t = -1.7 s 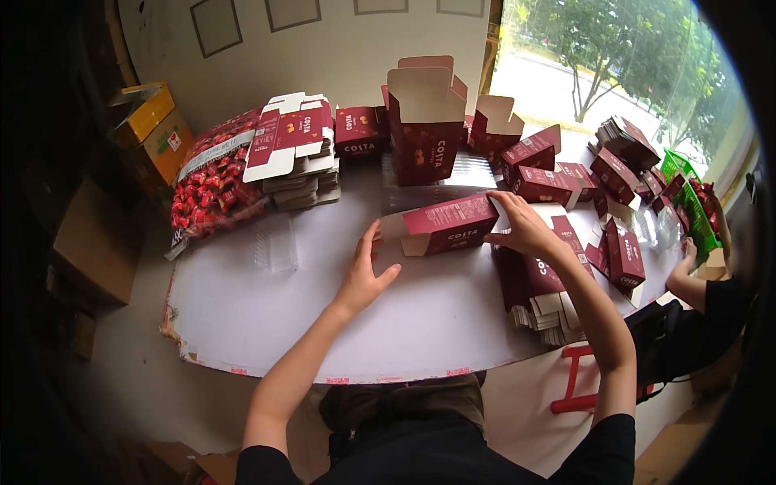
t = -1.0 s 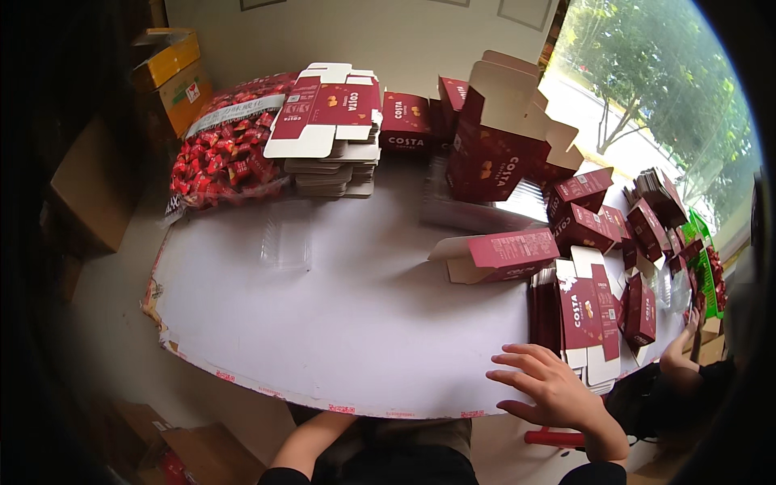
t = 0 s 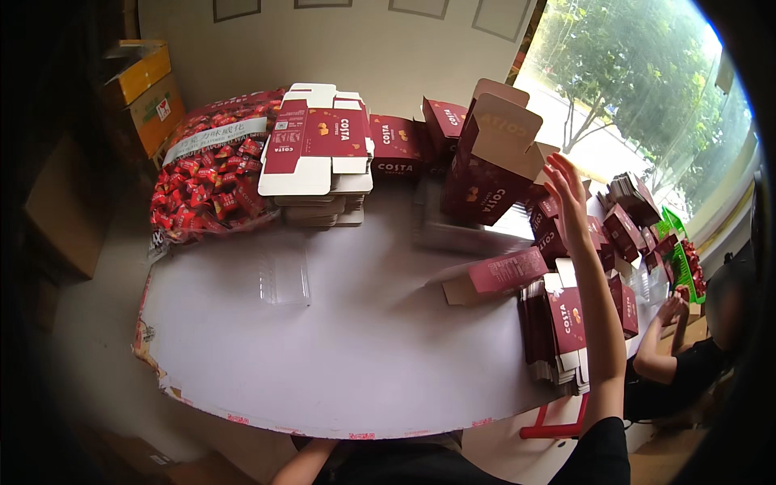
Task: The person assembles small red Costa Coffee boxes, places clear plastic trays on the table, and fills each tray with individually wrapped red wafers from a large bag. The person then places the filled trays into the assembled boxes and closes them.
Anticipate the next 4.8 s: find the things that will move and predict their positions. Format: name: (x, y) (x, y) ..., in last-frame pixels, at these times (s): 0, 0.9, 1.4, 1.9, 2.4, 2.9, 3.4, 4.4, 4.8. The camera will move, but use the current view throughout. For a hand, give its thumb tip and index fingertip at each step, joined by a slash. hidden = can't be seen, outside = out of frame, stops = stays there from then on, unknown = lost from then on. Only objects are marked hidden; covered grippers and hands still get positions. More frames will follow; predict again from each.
red Costa box: (500, 274) (500, 274) (500, 274) (477, 283) (540, 252) (496, 136) (482, 155) stops
pair of open red Costa boxes: (490, 164) (448, 52) (310, 88) (304, 109) stops
large stack of clear plastic trays: (473, 224) (473, 224) (473, 224) (473, 224) (473, 224) (476, 221) (446, 271) (446, 311) (459, 301)
left hand: (384, 420)/(384, 408) (332, 426)/(340, 415) (309, 390)/(315, 388) (352, 361)/(363, 348) (408, 201)/(402, 168) (426, 213)/(417, 229) (394, 287)/(400, 287) (398, 349)/(413, 334) (347, 324)/(364, 328)
right hand: (547, 172)/(551, 148) (494, 80)/(489, 70) (359, 85)/(355, 91) (494, 304)/(469, 254) (549, 271)/(550, 210) (492, 107)/(502, 104) (472, 187)/(465, 166) (400, 375)/(401, 322) (411, 353)/(403, 323)

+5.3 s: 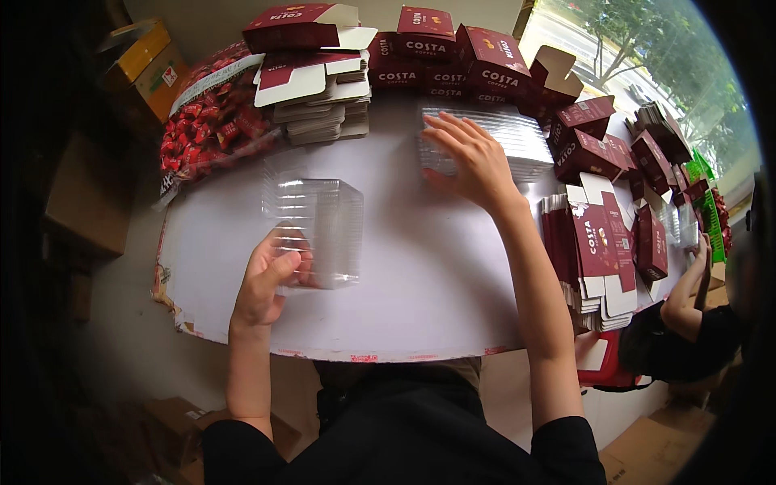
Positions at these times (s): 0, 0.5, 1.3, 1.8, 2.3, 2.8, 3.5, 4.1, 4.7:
large stack of clear plastic trays: (487, 143) (473, 134) (231, 333) (175, 260) stops
small stack of clear plastic trays: (318, 233) (342, 275) (232, 436) (162, 346) (276, 304) (424, 237) (403, 233) (406, 237) (337, 184)
clear plastic tray: (286, 176) (286, 176) (286, 176) (360, 157) (420, 146) (488, 185) stops
left hand: (293, 252)/(302, 247) (331, 325)/(326, 319) (206, 437)/(205, 412) (149, 375)/(144, 331) (262, 356)/(255, 326) (400, 264)/(399, 257) (418, 260)/(367, 179) (420, 257)/(377, 182) (319, 183)/(308, 162)
right hand: (430, 168)/(428, 134) (492, 117)/(525, 107) (221, 321)/(217, 257) (251, 239)/(243, 206) (432, 186)/(425, 184) (445, 254)/(447, 178) (424, 278)/(433, 256) (438, 260)/(441, 259) (434, 149)/(439, 143)

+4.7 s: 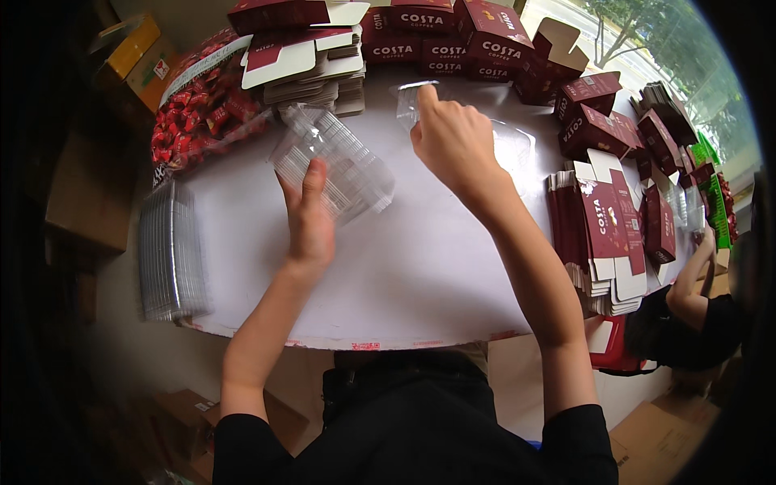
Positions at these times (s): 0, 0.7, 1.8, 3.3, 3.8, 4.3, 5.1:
small stack of clear plastic trays: (332, 164) (390, 204) (345, 167) (232, 147) (302, 155) (307, 156) (216, 154)
clear plastic tray: (418, 107) (486, 153) stops
clear plastic tray: hidden hidden (404, 123) (413, 140) stops
clear plastic tray: hidden hidden hidden (319, 160) (380, 175) stops
left hand: (312, 163)/(302, 143) (406, 211)/(359, 143) (338, 157)/(315, 136) (205, 150)/(207, 131) (242, 156)/(287, 109) (256, 150)/(310, 130) (178, 155)/(224, 113)
right hand: (434, 124)/(439, 117) (419, 225)/(415, 223) (432, 129)/(435, 135) (343, 142)/(350, 147) (366, 102)/(369, 111) (365, 125)/(350, 105) (367, 123)/(370, 101)

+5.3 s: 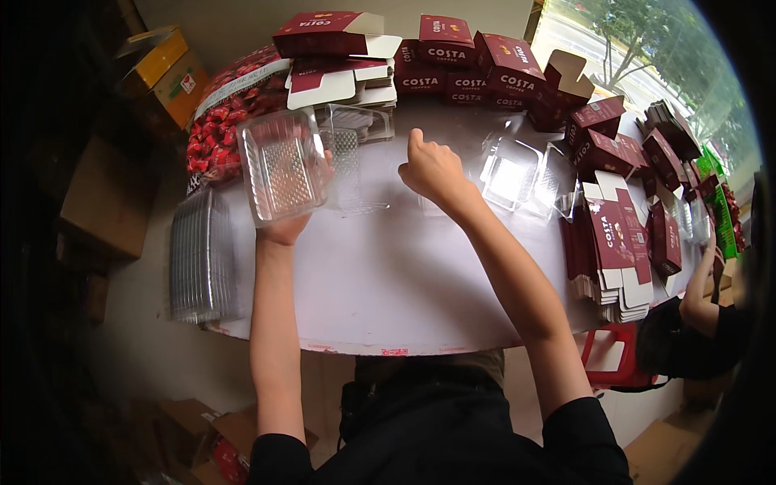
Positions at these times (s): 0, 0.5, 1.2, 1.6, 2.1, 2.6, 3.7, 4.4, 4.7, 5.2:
small stack of clear plastic trays: (284, 165) (295, 167) (328, 191) (313, 193) (341, 182) (340, 158) (406, 230) (390, 226) (275, 183) (319, 186)
clear plastic tray: (459, 151) (479, 131) (448, 161) stops
clear plastic tray: (434, 194) (434, 194) (469, 244) (480, 246) (539, 269) (541, 248) stops
clear plastic tray: hidden hidden hidden hidden hidden hidden hidden hidden (432, 256) (451, 243)
left hand: (253, 159)/(300, 134) (260, 157)/(300, 148) (296, 181)/(329, 171) (277, 183)/(321, 165) (302, 175)/(341, 155) (307, 158)/(338, 139) (416, 253)/(368, 173) (393, 236)/(368, 165) (232, 203)/(264, 151) (288, 201)/(303, 149)
right hand: (411, 163)/(419, 150) (465, 151)/(469, 135) (451, 207)/(449, 191) (457, 241)/(459, 222) (537, 267)/(537, 243) (558, 241)/(552, 227) (460, 264)/(457, 260) (516, 260)/(523, 259) (461, 300)/(460, 297) (449, 273)/(449, 234)

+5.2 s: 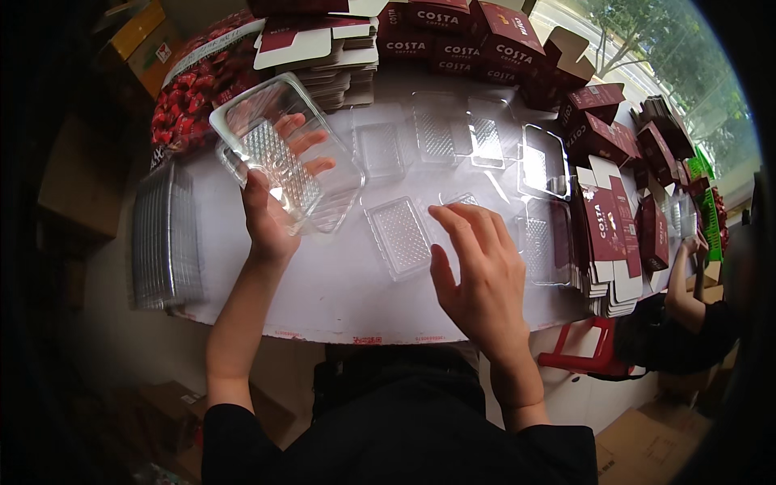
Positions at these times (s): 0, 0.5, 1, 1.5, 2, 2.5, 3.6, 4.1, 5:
small stack of clear plastic trays: (287, 154) (324, 169) (377, 217) (370, 223) (228, 236) (270, 286) (249, 291) (258, 247) (288, 251)
clear plastic tray: (463, 212) (475, 227) (497, 252) stops
clear plastic tray: hidden hidden hidden hidden (365, 176) (362, 245) stops
clear plastic tray: hidden hidden hidden hidden hidden hidden (290, 272) (286, 159) (297, 155)
left hand: (249, 172)/(273, 112) (290, 185)/(293, 108) (401, 253)/(356, 143) (387, 264)/(349, 133) (199, 265)/(183, 189) (222, 296)/(243, 242) (286, 339)/(189, 244) (267, 279)/(204, 255) (305, 278)/(269, 216)
right hand: (433, 257)/(436, 214) (444, 282)/(454, 227) (399, 296)/(416, 248) (399, 271)/(397, 258) (413, 229)/(416, 222) (406, 243)/(392, 239) (348, 299)/(341, 297) (328, 128)/(320, 127) (502, 223)/(520, 163)

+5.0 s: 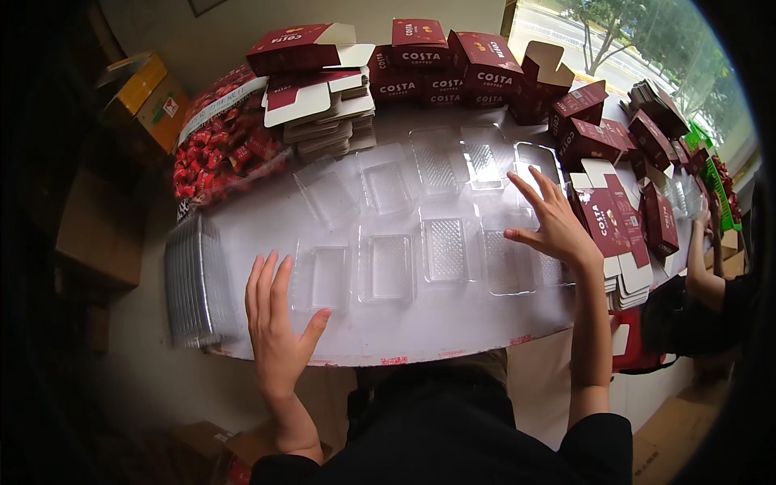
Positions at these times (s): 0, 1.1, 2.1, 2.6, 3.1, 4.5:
large stack of clear plastic trays: (199, 281) (199, 281) (189, 291) (195, 292) (209, 322) (592, 130)
left hand: (326, 311)/(289, 259) (388, 238)/(416, 187) (201, 267)/(176, 234) (184, 263)/(181, 242) (164, 266)/(173, 263) (509, 68)/(513, 77)
right hand: (501, 236)/(509, 178) (503, 235)/(495, 191) (602, 389)/(638, 481) (325, 450)/(291, 431) (243, 396)/(236, 353) (661, 140)/(617, 121)

